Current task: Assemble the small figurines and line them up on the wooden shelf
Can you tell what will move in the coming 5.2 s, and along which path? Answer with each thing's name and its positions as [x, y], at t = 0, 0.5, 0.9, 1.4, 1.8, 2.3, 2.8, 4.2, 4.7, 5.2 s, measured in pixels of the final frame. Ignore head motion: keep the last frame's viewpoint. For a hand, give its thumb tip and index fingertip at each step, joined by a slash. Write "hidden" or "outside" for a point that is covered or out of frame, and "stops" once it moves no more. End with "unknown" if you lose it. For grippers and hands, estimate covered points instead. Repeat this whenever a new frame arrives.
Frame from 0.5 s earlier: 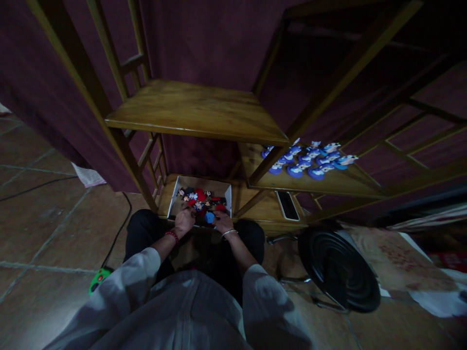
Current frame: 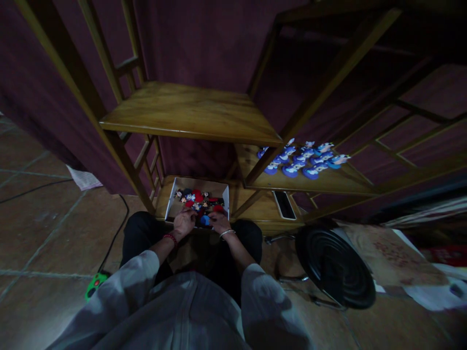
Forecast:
round blue figurine base: [205, 221] [202, 221] [200, 221] [200, 220] [199, 220] [199, 220] [201, 220] [199, 215] [203, 213] [211, 210]
right hand: [210, 221]/[207, 218] [206, 221]/[202, 218] [206, 220]/[202, 218] [204, 214]/[201, 211] [200, 210]/[200, 205] [202, 211]/[200, 208] [205, 209]/[203, 209] [202, 215]/[200, 211] [205, 212]/[203, 208] [213, 211]/[211, 205]

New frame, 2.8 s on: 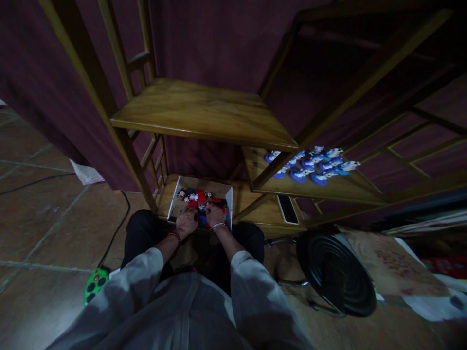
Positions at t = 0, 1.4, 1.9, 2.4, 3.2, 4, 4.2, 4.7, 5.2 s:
round blue figurine base: [203, 221] [202, 216] [205, 214] [214, 211] stops
right hand: [208, 210]/[206, 209] [205, 215]/[203, 211] [208, 213]/[206, 209] [216, 213]/[214, 206] stops

